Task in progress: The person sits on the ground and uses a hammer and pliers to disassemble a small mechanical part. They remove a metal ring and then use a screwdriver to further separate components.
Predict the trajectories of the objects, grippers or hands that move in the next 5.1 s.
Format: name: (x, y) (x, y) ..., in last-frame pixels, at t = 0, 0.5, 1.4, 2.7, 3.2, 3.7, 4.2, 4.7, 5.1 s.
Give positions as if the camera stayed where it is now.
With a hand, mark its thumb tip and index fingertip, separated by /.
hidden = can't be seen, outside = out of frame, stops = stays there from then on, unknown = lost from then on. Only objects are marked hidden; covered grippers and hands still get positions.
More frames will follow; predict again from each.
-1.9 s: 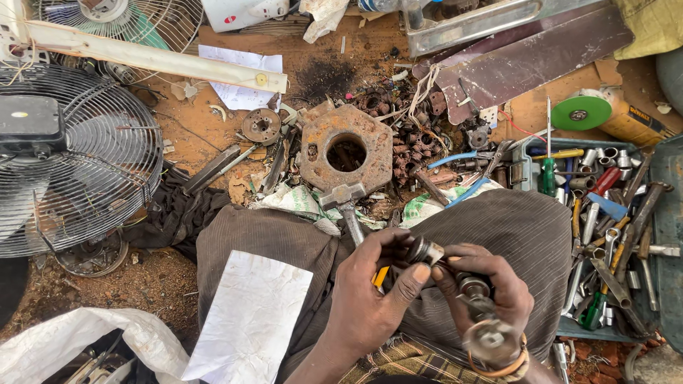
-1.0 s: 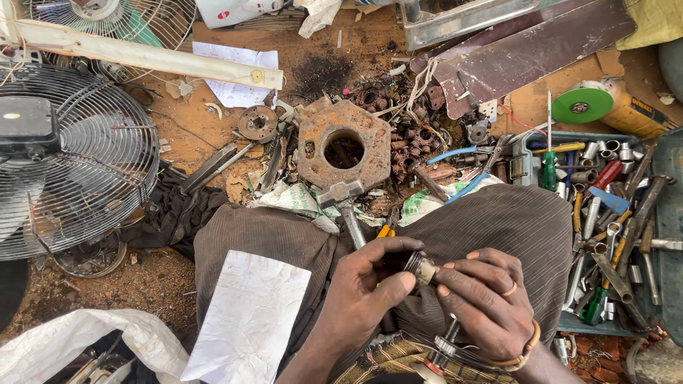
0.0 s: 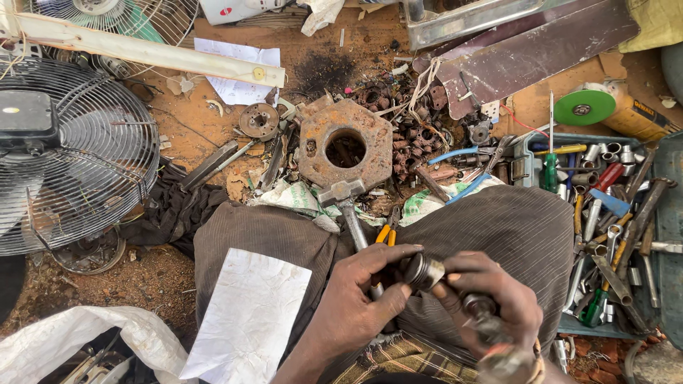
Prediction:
piston and crankshaft assembly: (470, 304) (481, 288) (472, 301) (452, 266) (453, 266) (450, 265) (453, 266) (454, 270) (454, 271)
left hand: (406, 295)/(416, 255) (409, 284)/(413, 258) (391, 290)/(413, 263) (393, 315)/(411, 280) (407, 315)/(405, 271) (403, 323)/(410, 275) (394, 311)/(401, 273) (390, 330)/(397, 264) (400, 325)/(403, 278)
right hand: (435, 290)/(452, 277) (440, 287)/(447, 278) (430, 290)/(439, 279) (431, 286)/(426, 276) (432, 286)/(425, 276) (431, 286)/(426, 276) (431, 289)/(424, 277) stops

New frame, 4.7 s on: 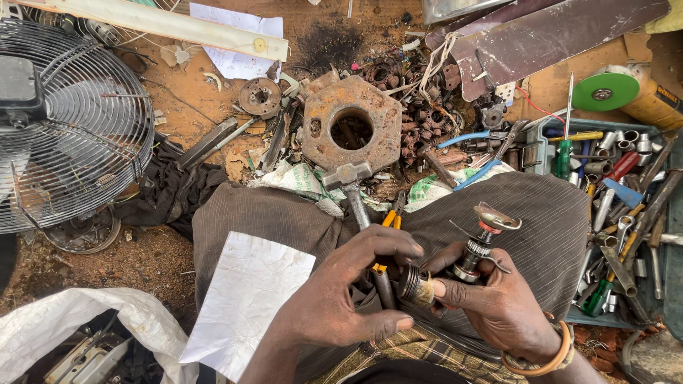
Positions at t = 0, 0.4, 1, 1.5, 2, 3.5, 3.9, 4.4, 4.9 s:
piston and crankshaft assembly: (467, 261) (469, 264) (468, 261) (475, 255) (444, 271) (457, 295) (444, 272) (379, 131) (340, 117)
left hand: (405, 326)/(412, 256) (414, 320)/(415, 270) (407, 316)/(418, 291) (402, 286)/(405, 253) (400, 266)/(406, 256) (399, 301)/(397, 255) (393, 285)/(382, 247) (215, 247)/(198, 222) (194, 186)/(196, 159)
right hand: (442, 282)/(438, 268) (440, 286)/(436, 272) (439, 280)/(434, 265) (451, 269)/(442, 256) (429, 299)/(422, 282) (415, 292)/(420, 270) (409, 275)/(415, 249) (365, 145)/(376, 135) (405, 112)/(363, 125)

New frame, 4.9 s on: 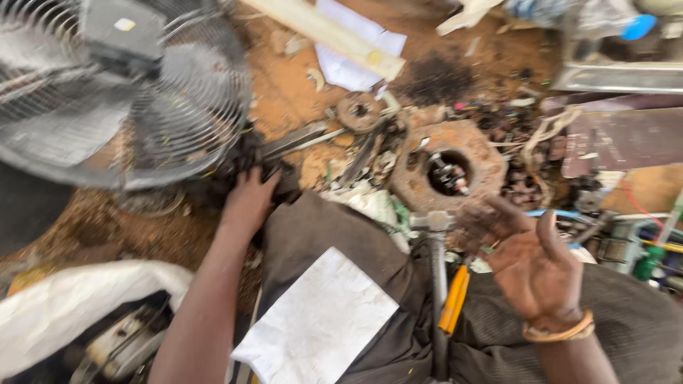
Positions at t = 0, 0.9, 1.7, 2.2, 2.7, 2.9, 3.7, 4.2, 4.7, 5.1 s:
dark cloth rag: (240, 179) (280, 201) (298, 189) (202, 171) (292, 160) stops
yellow-handled hand tool: (663, 252) (663, 252) (663, 252) (663, 252) (663, 252) (663, 252) (663, 252) outside (672, 240) (666, 230)
left hand: (273, 194)/(282, 167) (270, 193)/(251, 160) (303, 223)/(289, 174) (233, 143)/(216, 136) unknown
right hand: (552, 211)/(488, 201) (279, 179)/(268, 155) (335, 183)/(317, 177) (380, 331)/(355, 311) (583, 240)/(560, 222) (545, 234)/(529, 223) (669, 247)/(669, 225) outside (659, 251)/(681, 241) (542, 230)/(529, 220)

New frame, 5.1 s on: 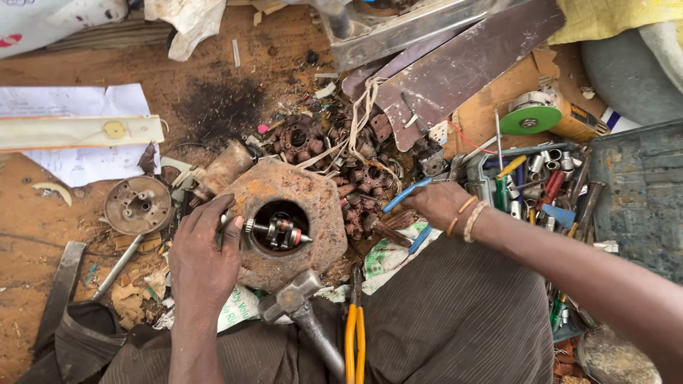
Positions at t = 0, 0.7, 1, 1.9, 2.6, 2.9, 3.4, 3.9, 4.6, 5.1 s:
piston and crankshaft assembly: (275, 230) (282, 227) (278, 233) (282, 221) (237, 218) (234, 222) (232, 232) (237, 229) (251, 178) (233, 204)
wooden-handled screwdriver: hidden hidden hidden (410, 256) (311, 252) (299, 237) (271, 198) (275, 186) (278, 199) (301, 231)
left hand: (238, 224)/(227, 198) (236, 237)/(235, 200) (231, 241)/(232, 217) (253, 246)/(262, 210) (228, 221)/(213, 211) (213, 218)/(210, 224) (180, 204)/(211, 213) (163, 212)/(211, 198) (247, 250)/(221, 208) (231, 233)/(211, 214)
right hand: (418, 214)/(404, 206) (410, 211)/(399, 204) (429, 213)/(424, 202) (445, 271)/(427, 251) (314, 266)/(318, 243) (294, 254)/(301, 222) (258, 227)/(270, 206) (266, 209)/(271, 204) (256, 209)/(264, 199) (294, 246)/(287, 250)

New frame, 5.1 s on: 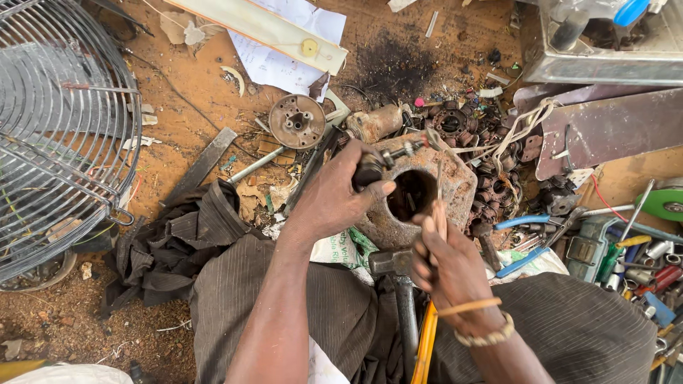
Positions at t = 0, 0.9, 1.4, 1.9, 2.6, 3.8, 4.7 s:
piston and crankshaft assembly: (384, 160) (412, 205) (399, 202) (400, 204) (391, 201) (405, 206) (407, 202)
wooden-handled screwdriver: (439, 211) (480, 238) (429, 231) (408, 229) (422, 203) (415, 187) (402, 176)
left hand: (391, 185)/(373, 160) (393, 217)/(393, 193) (379, 206)/(377, 178) (362, 198)/(371, 173) (372, 201)/(373, 174) (369, 204)/(379, 175) (371, 201)/(380, 174)
right hand: (427, 221)/(414, 222) (477, 262)/(470, 245) (424, 245)/(431, 220) (410, 248)/(412, 223) (433, 226)/(412, 203) (422, 195)/(414, 182) (416, 180)/(405, 161)

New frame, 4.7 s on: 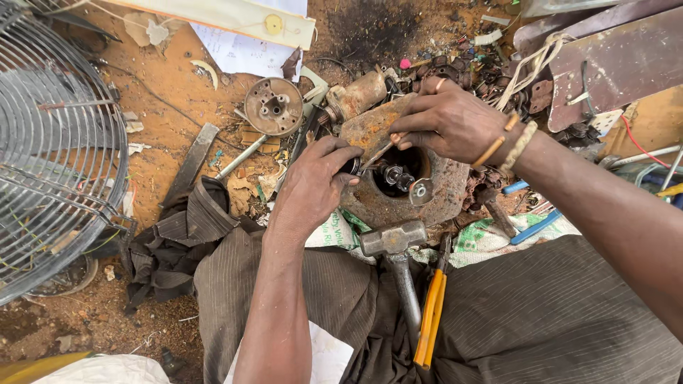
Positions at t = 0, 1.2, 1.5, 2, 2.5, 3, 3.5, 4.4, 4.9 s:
piston and crankshaft assembly: (391, 176) (383, 189) (382, 192) (380, 196) (381, 193) (382, 197) (382, 197) (387, 189) (387, 187)
wooden-handled screwdriver: (386, 147) (376, 214) (376, 216) (378, 217) (366, 223) (364, 217) (364, 213) (370, 216) (367, 206)
left hand: (351, 179)/(358, 150) (353, 190)/(352, 160) (358, 193)/(353, 160) (365, 196)/(354, 158) (365, 192)/(354, 157) (366, 196)/(355, 159) (367, 196)/(355, 158) (372, 195)/(356, 158) (377, 194)/(356, 155)
right hand: (401, 150)/(388, 131) (379, 226)/(379, 204) (376, 226)/(375, 207) (373, 226)/(372, 203) (357, 221)/(358, 199) (361, 230)/(362, 199) (359, 223)/(359, 199) (366, 223)/(370, 196) (372, 217)/(365, 195)

